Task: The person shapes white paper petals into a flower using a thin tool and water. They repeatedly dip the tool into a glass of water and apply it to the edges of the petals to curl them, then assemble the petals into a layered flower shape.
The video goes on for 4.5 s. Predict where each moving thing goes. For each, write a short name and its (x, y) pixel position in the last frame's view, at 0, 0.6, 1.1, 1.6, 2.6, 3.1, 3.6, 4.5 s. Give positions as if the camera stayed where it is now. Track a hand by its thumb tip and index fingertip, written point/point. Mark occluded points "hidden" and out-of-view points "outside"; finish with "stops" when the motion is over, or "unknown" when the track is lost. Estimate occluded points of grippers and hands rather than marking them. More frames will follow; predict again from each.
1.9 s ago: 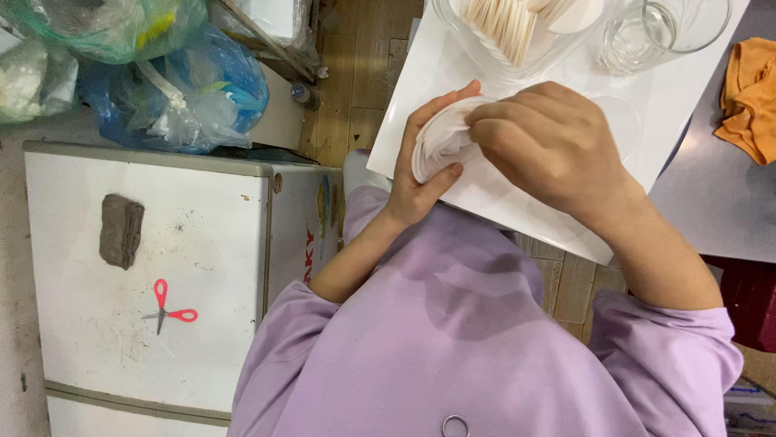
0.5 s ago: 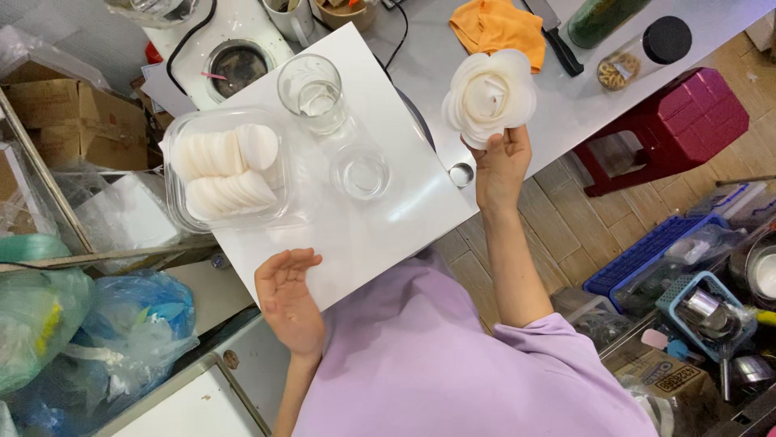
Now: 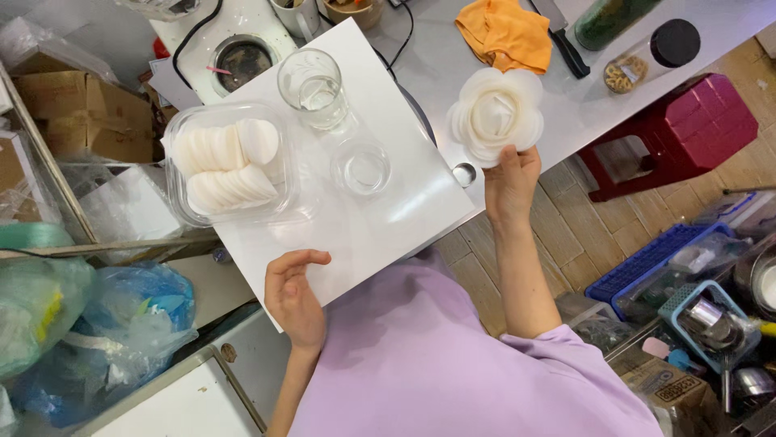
white paper flower: (495, 115) (408, 220) (398, 211) (362, 177) (204, 156) (161, 127) (237, 109) outside
left hand: (294, 279)/(306, 253) (358, 209)/(350, 213) (364, 230)/(371, 182) (320, 184)/(351, 166) (171, 192)/(190, 162) (140, 150)/(146, 132) (246, 121)/(218, 88) outside
right hand: (511, 147)/(505, 123) (443, 240)/(439, 205) (435, 227)/(419, 207) (458, 272)/(454, 250) (433, 317)/(436, 296) (422, 341)/(423, 321) (445, 321)/(450, 305) (350, 324)/(343, 311)

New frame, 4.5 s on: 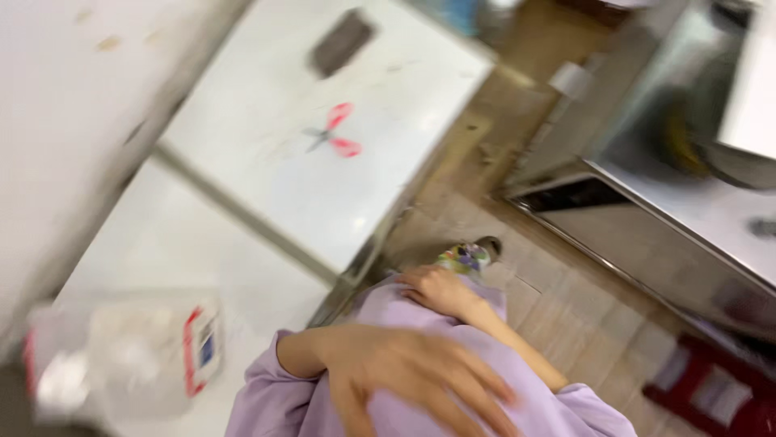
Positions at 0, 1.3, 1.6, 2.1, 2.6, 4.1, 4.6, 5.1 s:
square white board: (754, 91) (754, 91) (470, 135) (486, 116) (462, 136) (428, 141) (434, 146) (434, 146)
clear plastic tray of white petals: (400, 138) (400, 138) (400, 138) (400, 138) (400, 138) (400, 138) (358, 96) (469, 208)
thin white brush: hidden hidden hidden (714, 233) (597, 173) (440, 55) (574, 123) (582, 200)
left hand: (371, 428)/(449, 413) (364, 260)/(361, 235) (408, 236)/(328, 155) (376, 204)/(333, 147) (442, 292)/(452, 225) (311, 103)/(304, 83) (300, 65)/(304, 72) (408, 156)/(412, 153)
right hand: (407, 294)/(402, 280) (501, 178)/(509, 168) (491, 176)/(496, 166) (697, 236)/(715, 217) (574, 168)/(584, 139) (391, 55)/outside (521, 142)/(538, 92) (535, 181)/(528, 145)

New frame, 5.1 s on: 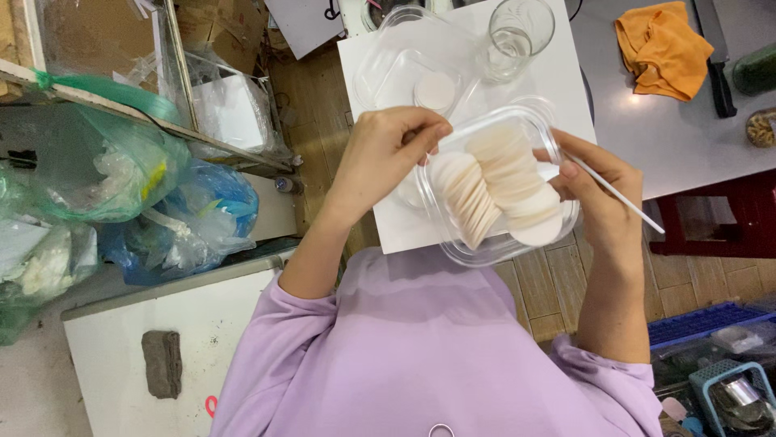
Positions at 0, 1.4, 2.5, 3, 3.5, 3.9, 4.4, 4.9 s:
square white board: (470, 119) (492, 133) (495, 123) (501, 116) (500, 113) (508, 127) stops
clear plastic tray of white petals: (497, 185) (632, 153) (648, 146) stops
thin white brush: (606, 186) (644, 203) (580, 187) (578, 184) (575, 186) (632, 200) (536, 203) (547, 213)
white paper petal: (435, 91) (435, 91) (464, 93) (458, 96) (461, 89) (465, 87) (517, 223) (528, 238)
left hand: (443, 129)/(446, 127) (430, 218)/(427, 171) (446, 116)/(465, 70) (440, 111)/(465, 89) (441, 103)/(465, 71) (473, 119)/(471, 75) (519, 240)/(518, 231) (518, 259)/(521, 258)
right hand: (562, 165)/(556, 131) (650, 164)/(660, 160) (558, 179)/(575, 157) (549, 180)/(572, 154) (547, 189)/(569, 155) (617, 204)/(597, 178) (537, 240)/(518, 226) (550, 284)/(528, 234)

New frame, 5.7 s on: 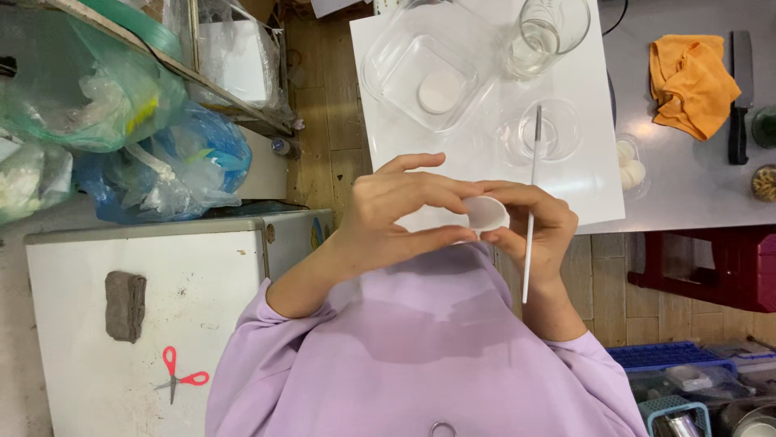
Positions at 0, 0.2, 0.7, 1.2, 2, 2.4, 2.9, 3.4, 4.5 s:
thin white brush: (531, 204) (524, 203) (522, 195) (499, 198) (495, 204) (517, 196) (551, 222) (541, 210) (530, 210)
white paper petal: (486, 214) (480, 197) (478, 191) (449, 204) (423, 216) (428, 180) hidden hidden (400, 108)
white paper petal: (441, 91) (441, 91) (441, 91) (441, 91) (441, 91) (441, 91) hidden hidden (525, 216)
left hand: (471, 235)/(458, 208) (461, 198)/(456, 187) (454, 196)/(446, 184) (451, 212)/(448, 185) (420, 213)/(407, 223) (417, 170)/(411, 164) (432, 134)/(440, 110) (423, 138)/(449, 104) (497, 224)/(489, 230)
right hand: (484, 230)/(489, 194) (472, 209)/(480, 196) (468, 200)/(479, 192) (448, 208)/(457, 203) (431, 217)/(443, 210) (449, 214)/(465, 189) (498, 211)/(503, 202) (485, 208)/(488, 198) (543, 266)/(515, 219)

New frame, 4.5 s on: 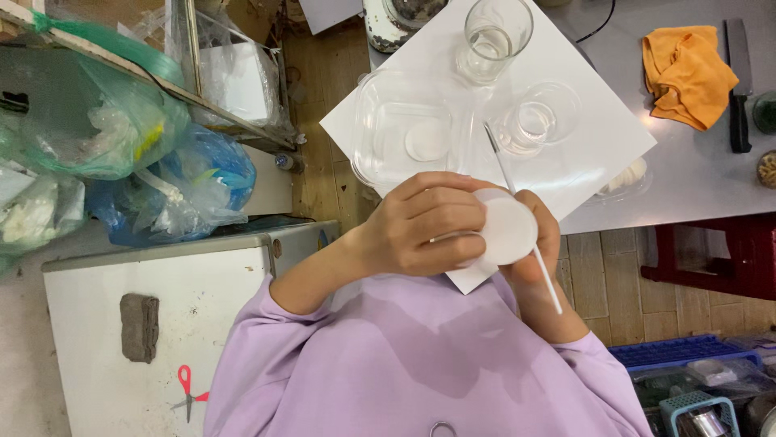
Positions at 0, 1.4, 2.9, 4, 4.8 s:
thin white brush: (523, 217) (531, 221) (510, 200) (525, 199) (511, 216)
white paper petal: (506, 231) (471, 246) hidden (444, 211) (446, 224)
left hand: (487, 235)/(479, 242) (466, 264)/(463, 246) (454, 205)/(448, 200) (450, 210)/(419, 211) (443, 220)/(437, 211)
right hand: (537, 273)/(509, 227) (489, 289)/(488, 226) (455, 213)/(461, 204) (467, 210)/(474, 201) (455, 224)/(463, 220)

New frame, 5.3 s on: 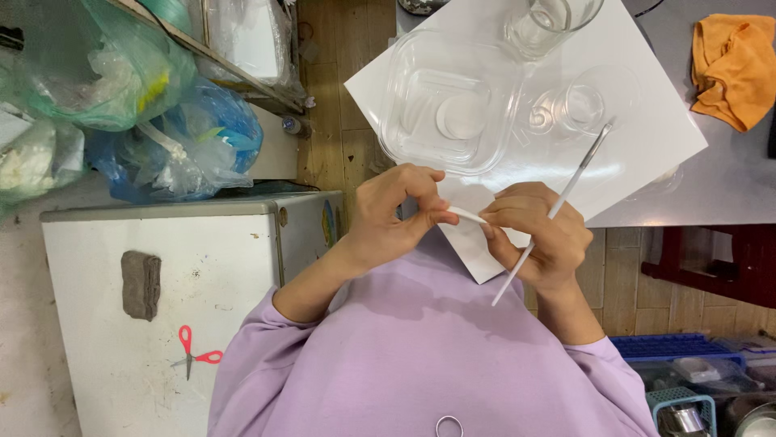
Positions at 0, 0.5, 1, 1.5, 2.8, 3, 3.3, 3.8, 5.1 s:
thin white brush: (553, 212) (552, 191) (566, 190) (562, 187) (540, 189) (539, 192) (535, 190) (548, 189) (562, 191)
white paper petal: (466, 215) (496, 180) hidden hidden (422, 108) stops
white paper petal: (461, 117) (461, 117) hidden hidden (527, 223) (527, 219) (521, 218) (513, 185) (484, 191)
left hand: (459, 213)/(434, 200) (465, 186)/(482, 181) (456, 120)/(458, 96) (457, 138)/(475, 89) (504, 227)/(483, 228) (503, 239)/(479, 227) (499, 230)/(477, 225) (487, 198)/(478, 187) (465, 175)/(446, 180)
right hand: (481, 218)/(493, 213) (500, 189)/(511, 172) (512, 184)/(519, 167) (512, 176)/(516, 170) (535, 266)/(519, 205) (529, 260)/(514, 207) (513, 265)/(501, 196) (488, 202)/(502, 180) (475, 193)/(490, 188)

